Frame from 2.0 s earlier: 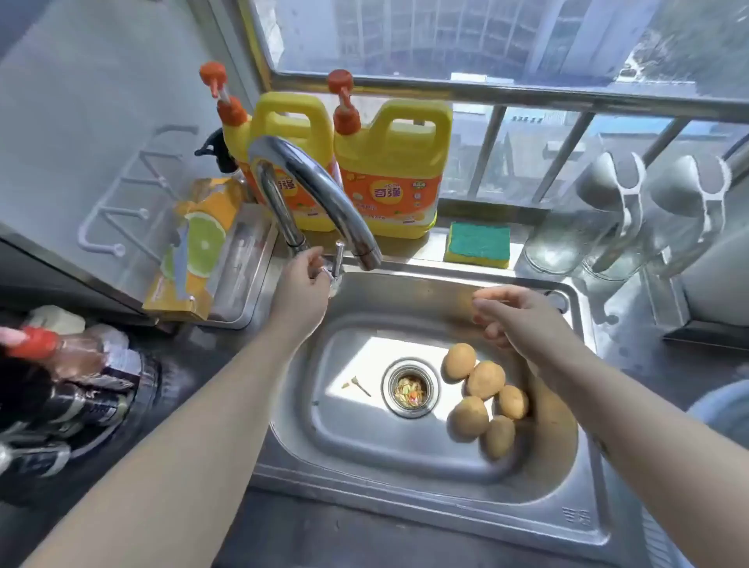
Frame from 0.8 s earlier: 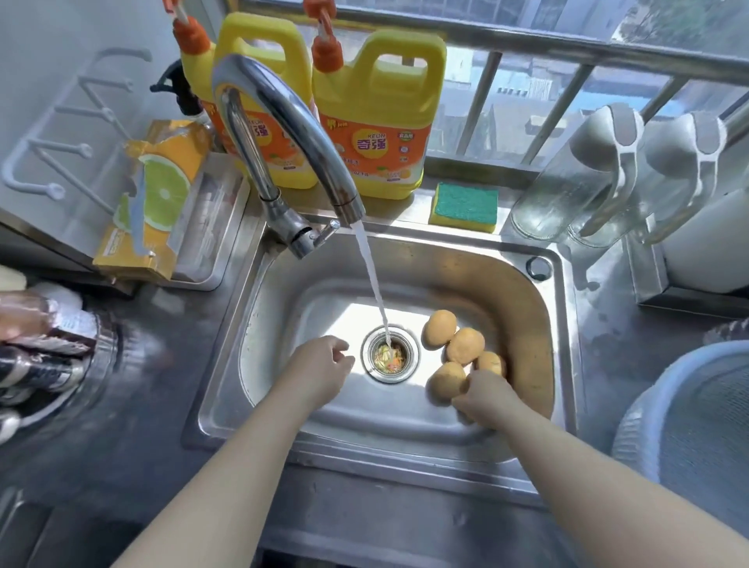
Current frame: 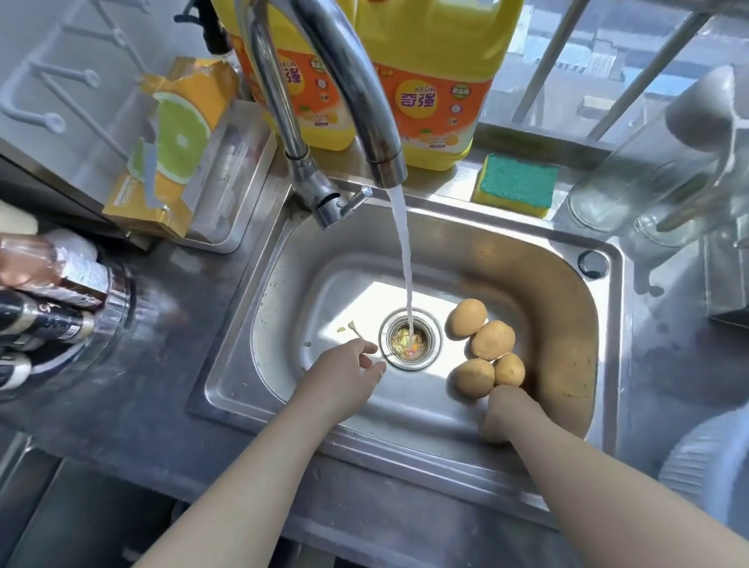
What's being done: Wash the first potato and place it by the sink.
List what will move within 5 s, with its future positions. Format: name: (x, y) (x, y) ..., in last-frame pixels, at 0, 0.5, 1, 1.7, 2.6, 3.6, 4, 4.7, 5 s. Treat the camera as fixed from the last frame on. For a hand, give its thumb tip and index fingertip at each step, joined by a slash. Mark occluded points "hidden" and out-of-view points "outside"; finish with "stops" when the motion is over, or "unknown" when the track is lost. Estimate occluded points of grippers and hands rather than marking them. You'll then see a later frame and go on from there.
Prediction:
oval yellow potato: (491, 429) (403, 333) (401, 296) (390, 278) (399, 279) (394, 252) (383, 257) (383, 263) (389, 259)
left hand: (384, 359)/(376, 345) (396, 292)/(409, 327) (403, 235)/(416, 255) (382, 223)/(408, 230) (397, 236)/(424, 231) (414, 261)/(404, 228) (364, 236)/(389, 231) (398, 273)/(395, 238) (360, 227)/(386, 251)
right hand: (487, 433)/(501, 421) (395, 305)/(378, 310) (391, 240)/(359, 269) (392, 250)/(367, 256) (380, 245)/(364, 244) (393, 227)/(376, 234) (395, 241)/(382, 233) (401, 242)/(384, 261) (395, 262)/(386, 242)

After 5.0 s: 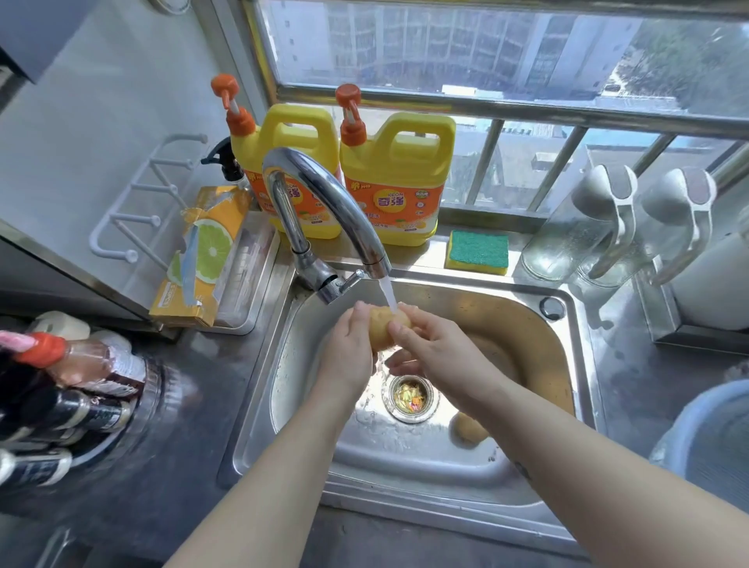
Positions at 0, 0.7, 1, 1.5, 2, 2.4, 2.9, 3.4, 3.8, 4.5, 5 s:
oval yellow potato: (386, 327) (376, 327) (386, 325) (392, 327) (401, 325) (390, 320) (389, 320) (396, 326) (409, 328) (405, 327) (403, 327)
left hand: (359, 302)/(382, 318) (400, 323)/(388, 316) (371, 310)/(392, 314) (405, 320)/(398, 316) (381, 307)/(405, 307) (414, 319)/(389, 302) (369, 312)/(394, 315) (378, 307)/(392, 304) (402, 319)/(412, 302) (400, 316)/(398, 300) (387, 308)/(396, 303)
right hand: (390, 326)/(380, 311) (400, 307)/(388, 331) (376, 345)/(379, 305) (406, 303)/(411, 342) (411, 299)/(405, 334) (408, 296)/(406, 334) (382, 319)/(389, 312) (409, 307)/(400, 315) (422, 308)/(410, 341) (422, 306)/(408, 344) (414, 301)/(403, 343)

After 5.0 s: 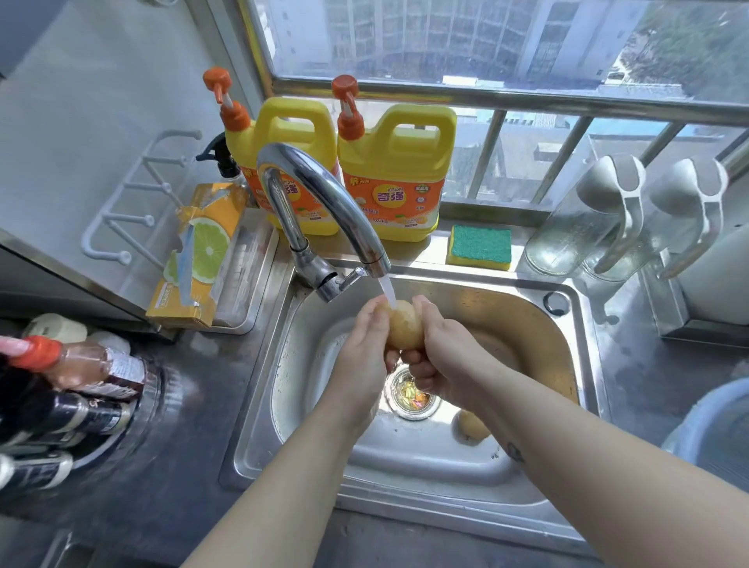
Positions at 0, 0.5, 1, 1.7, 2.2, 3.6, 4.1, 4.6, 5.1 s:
oval yellow potato: (404, 326) (383, 325) (397, 321) (395, 340) (404, 328) (405, 326) (406, 328) (394, 338) (388, 339)
left hand: (388, 306)/(396, 301) (356, 304)/(389, 310) (404, 322)/(392, 294) (381, 314)/(404, 309) (383, 322)/(396, 301) (381, 319)/(393, 308) (371, 319)/(386, 307) (372, 320)/(404, 324) (361, 311)/(395, 332)
right hand: (415, 299)/(404, 342) (388, 304)/(372, 327) (410, 298)/(384, 333) (398, 334)/(383, 331) (394, 349)/(395, 325) (392, 347)/(396, 299) (394, 355)/(409, 312) (375, 336)/(374, 321) (389, 319)/(369, 321)

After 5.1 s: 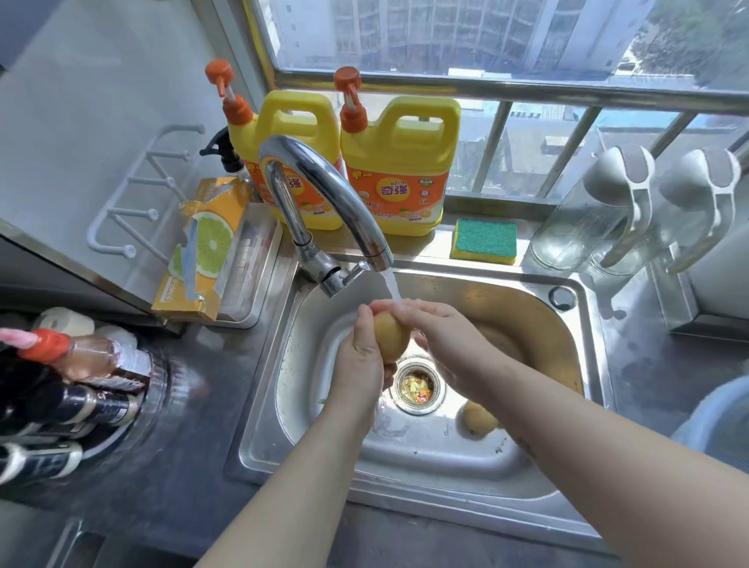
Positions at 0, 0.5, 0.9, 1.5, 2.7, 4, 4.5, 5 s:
oval yellow potato: (391, 334) (396, 325) (387, 333) (398, 312) (415, 305) (398, 321) (410, 323) (389, 366)
left hand: (364, 305)/(399, 326) (371, 295)/(402, 304) (361, 316)/(387, 340) (392, 310)/(400, 300) (406, 299)/(415, 288) (425, 320)/(410, 307) (377, 308)/(407, 315) (405, 385)/(383, 336)
right hand: (392, 313)/(372, 315) (394, 301)/(374, 308) (387, 338)/(375, 315) (400, 284)/(389, 307) (420, 277)/(403, 316) (408, 303)/(404, 322) (410, 352)/(411, 312) (412, 370)/(410, 364)

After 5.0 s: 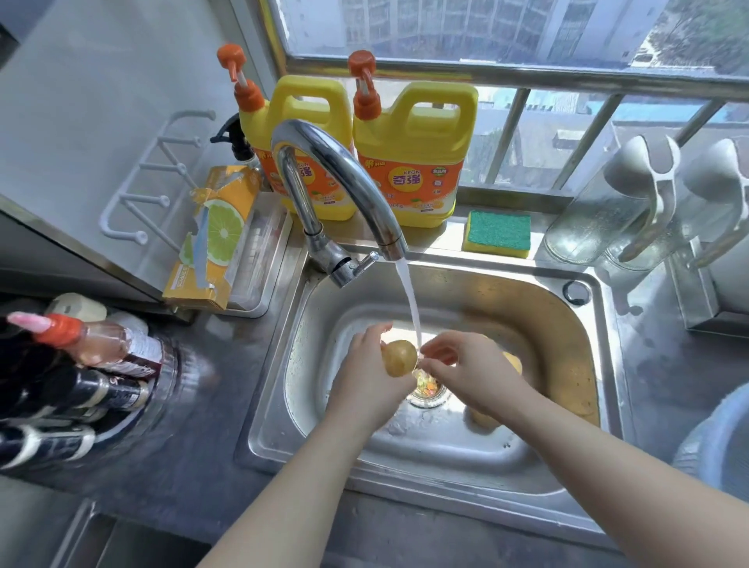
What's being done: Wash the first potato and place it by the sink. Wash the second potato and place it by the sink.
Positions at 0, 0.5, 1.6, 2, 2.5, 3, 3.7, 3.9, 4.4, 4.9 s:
oval yellow potato: (399, 357) (265, 328) (257, 332) stops
plump brownish potato: (483, 416) hidden (484, 407) (469, 440) (431, 362) (417, 315) (405, 305) (398, 302) (408, 307) (402, 297)
left hand: (415, 377)/(393, 327) (283, 338)/(259, 315) (404, 400)/(400, 382) (405, 398)/(401, 383) (406, 357)/(422, 358) (416, 306)/(410, 288) (402, 288)/(394, 277) (418, 297)/(392, 277) (385, 283)/(413, 288) (406, 277)/(402, 273)
right hand: (422, 362)/(420, 356) (401, 388)/(400, 385) (480, 425)/(481, 405) (475, 457)/(476, 432) (412, 363)/(422, 362) (430, 287)/(399, 311) (415, 270)/(390, 289) (422, 276)/(389, 302) (388, 288)/(386, 278) (418, 281)/(385, 286)

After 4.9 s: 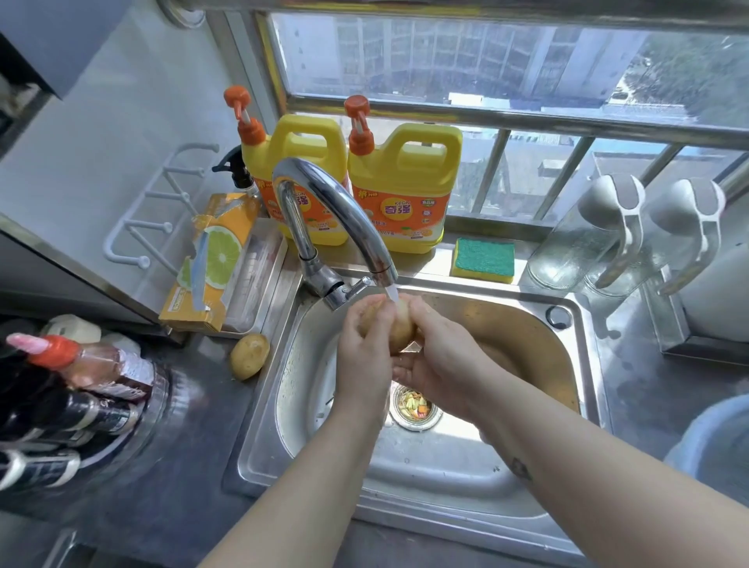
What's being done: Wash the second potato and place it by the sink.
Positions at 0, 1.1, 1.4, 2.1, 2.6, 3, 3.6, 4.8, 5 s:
plump brownish potato: (392, 322) (395, 329) (404, 335) (393, 325) (403, 334) (397, 333) (388, 330) (388, 329) (393, 336)
left hand: (396, 303)/(392, 298) (380, 305)/(396, 307) (387, 304)/(395, 305) (375, 309)/(392, 306) (391, 303)/(397, 309) (380, 312)/(400, 303) (362, 311)/(385, 306) (394, 309)/(390, 295) (378, 310)/(384, 303)
right hand: (408, 306)/(376, 310) (383, 336)/(387, 302) (416, 301)/(394, 329) (378, 318)/(380, 326) (410, 305)/(386, 333) (386, 308)/(384, 309) (380, 324)/(371, 309) (399, 306)/(372, 319) (388, 320)/(369, 327)

